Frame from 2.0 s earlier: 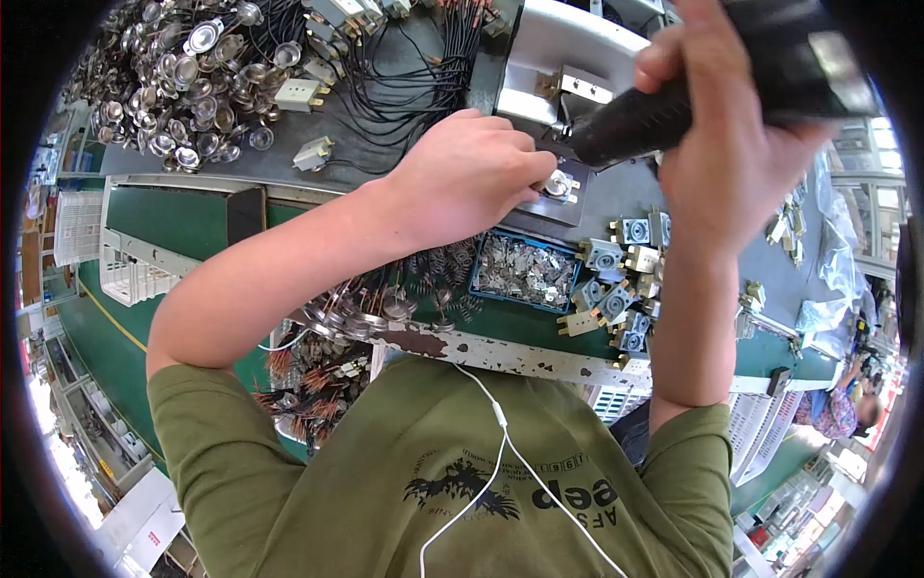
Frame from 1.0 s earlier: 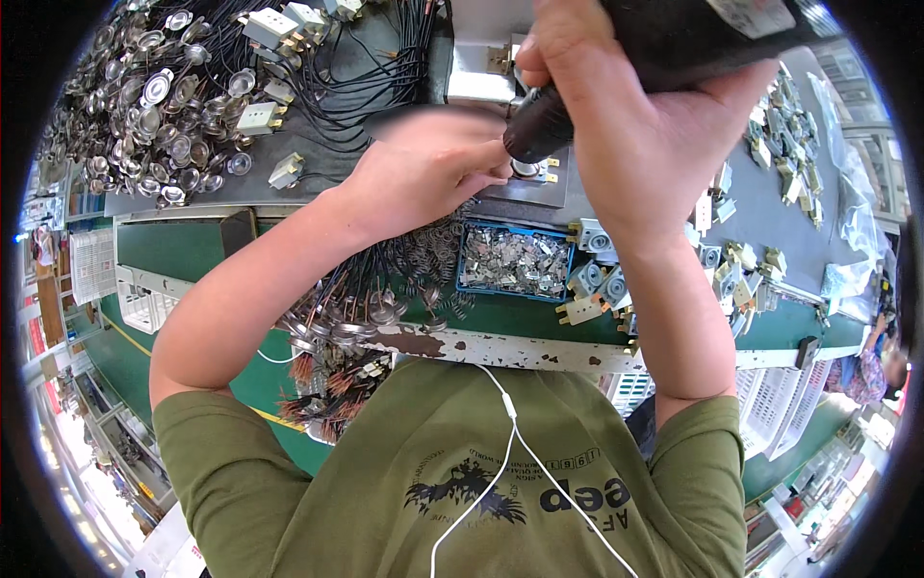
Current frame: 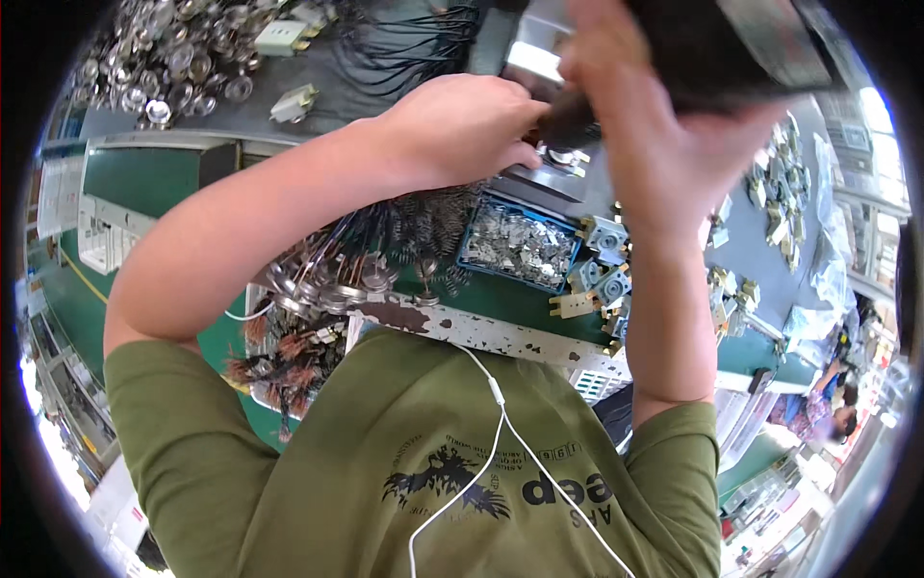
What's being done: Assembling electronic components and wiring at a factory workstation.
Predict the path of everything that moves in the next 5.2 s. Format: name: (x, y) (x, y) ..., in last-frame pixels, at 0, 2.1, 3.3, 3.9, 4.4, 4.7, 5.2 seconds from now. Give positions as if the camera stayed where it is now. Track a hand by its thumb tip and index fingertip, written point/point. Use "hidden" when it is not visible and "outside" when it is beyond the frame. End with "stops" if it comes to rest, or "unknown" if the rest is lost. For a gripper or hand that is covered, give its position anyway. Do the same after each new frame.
black electric screwdriver: (693, 58) (706, 32) stops
grey thermostat body with brass terminals: hidden (591, 207) (610, 175) (550, 148) (561, 155) stops
round metal capsule with black wire: hidden (435, 294) (435, 294) (435, 294) (433, 280) (524, 239) (561, 220)
small coil spring: hidden hidden (471, 93) (480, 112) hidden hidden hidden
left hand: (530, 156)/(527, 129) (465, 166)/(467, 160) (474, 113)/(475, 99) (470, 116)/(466, 95) (404, 173)/(394, 159) (391, 211)/(383, 189) (558, 151)/(562, 134)
right hand: outside (618, 212)/(600, 152) (597, 200)/(621, 133) (563, 170)/(567, 152) (431, 248)/(446, 226) (505, 263)/(493, 233) (571, 237)/(562, 211)

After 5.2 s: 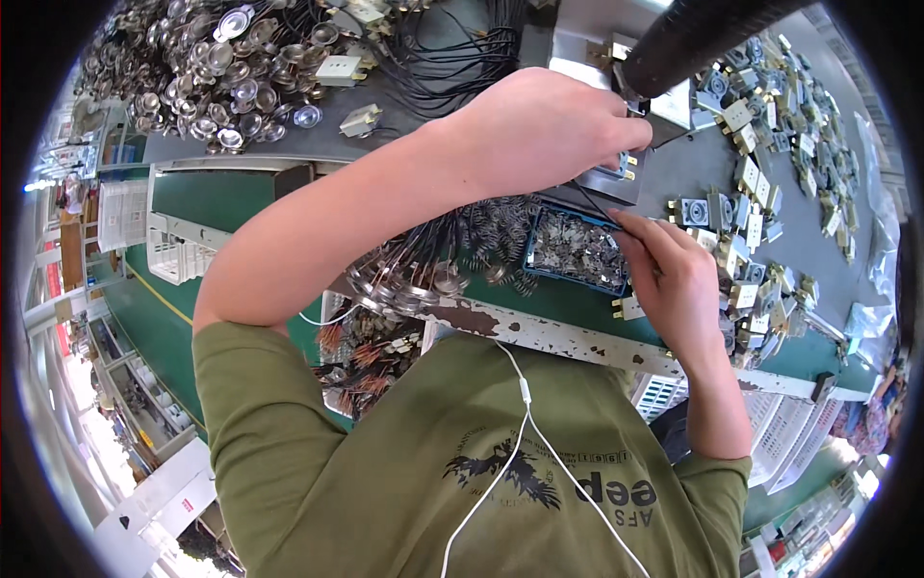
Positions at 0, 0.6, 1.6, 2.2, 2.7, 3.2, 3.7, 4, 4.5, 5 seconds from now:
black electric screwdriver: (693, 36) (693, 36) (693, 36) (693, 36) (693, 36) (693, 36) (815, 115) (784, 77) (781, 62) (732, 14)
round metal capsule with black wire: (618, 224) (611, 236) (675, 167) (626, 195) (615, 202) (607, 156) stops
left hand: (608, 158)/(611, 141) (597, 160)/(606, 150) (572, 174)/(585, 168) (587, 201)/(571, 167) (577, 207)/(624, 174) (583, 173)/(600, 147) (584, 170)/(596, 142) (585, 173)/(595, 148) (585, 174)/(600, 149) (582, 171)/(608, 147)
right hand: (630, 240)/(619, 216) (614, 252)/(607, 222) (710, 174)/(680, 135) (629, 203)/(617, 165) (718, 175)/(716, 128) unknown

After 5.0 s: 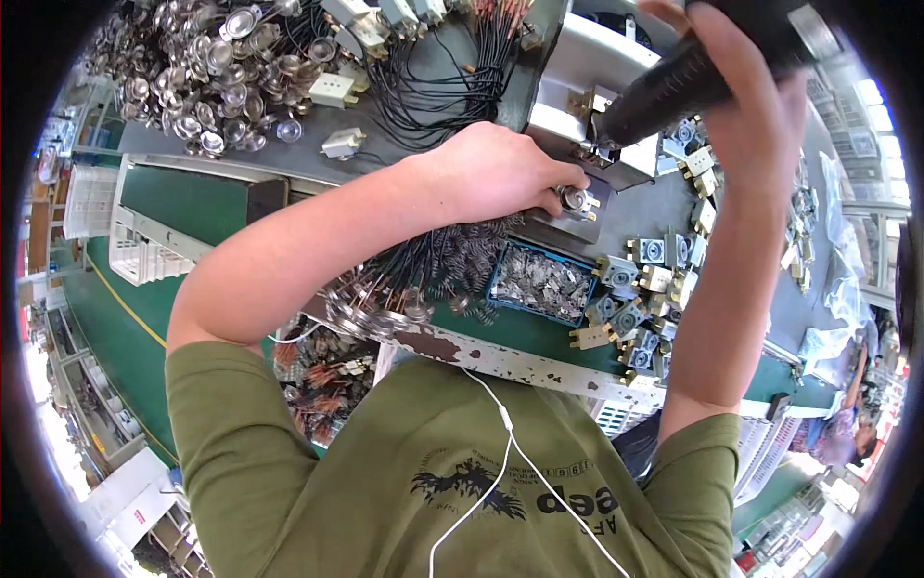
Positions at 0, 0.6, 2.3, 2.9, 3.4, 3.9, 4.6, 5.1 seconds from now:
black electric screwdriver: (707, 69) (738, 157) (708, 189) (754, 140) (742, 127) (742, 144) (734, 148) (650, 100)
left hand: (546, 208)/(572, 186) (551, 209)/(564, 183) (552, 268)/(559, 268) (543, 294)/(548, 289) (538, 287)/(561, 278) (543, 189)/(541, 178) (536, 208)/(539, 200) (542, 208)/(542, 188)
right hand: outside (719, 93)/(715, 78) (780, 171)/(773, 149) (796, 89)/(788, 69) (766, 57)/(763, 48) (731, 61)/(741, 52) (656, 74)/(686, 52) (595, 30)/(678, 2)

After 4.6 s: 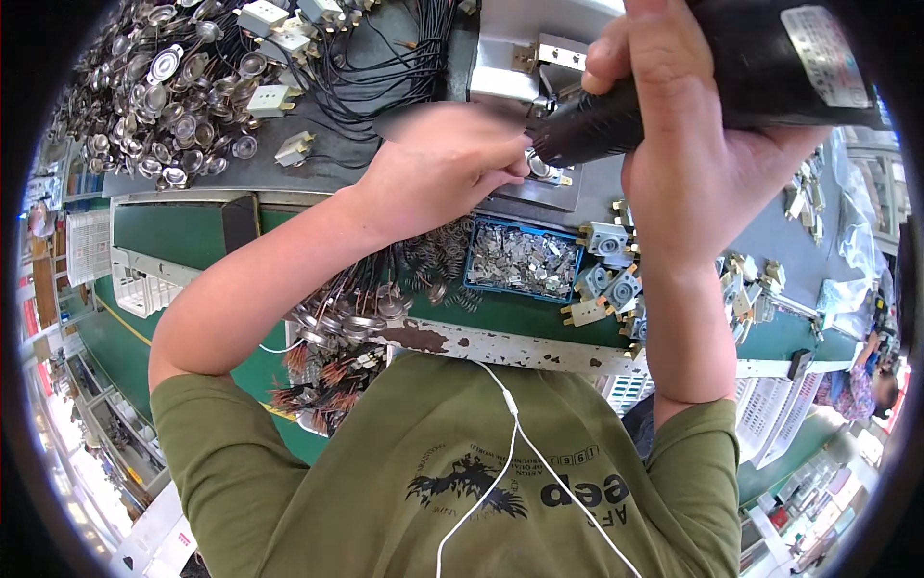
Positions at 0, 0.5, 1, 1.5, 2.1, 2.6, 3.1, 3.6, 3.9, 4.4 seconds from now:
black electric screwdriver: (715, 79) (601, 37) (624, 45) (615, 38) (740, 37) (718, 34) stops
grey thermostat body with brass terminals: (546, 171) (546, 171) (546, 171) (546, 171) (542, 195) (271, 33) hidden hidden hidden hidden
grey thermostat body with brass terminals: hidden hidden hidden hidden hidden hidden (670, 183) (580, 164) (576, 171) (556, 180)
round metal capsule with black wire: (541, 166) (541, 166) (541, 166) (541, 166) (535, 193) hidden hidden hidden hidden hidden
left hand: (507, 181)/(508, 172) (513, 181)/(509, 160) (526, 180)/(507, 149) (527, 180)/(513, 147) (507, 202)/(541, 184) (262, 54)/(261, 25) (448, 196)/(445, 190) (431, 126)/(438, 104) (417, 140)/(411, 121) (410, 145)/(416, 123)
right hand: outside outside (486, 17)/outside (490, 9)/outside outside (655, 143)/(640, 107) (681, 206)/(685, 194) (608, 190)/(596, 173) (595, 207)/(586, 187) (578, 200)/(568, 162)

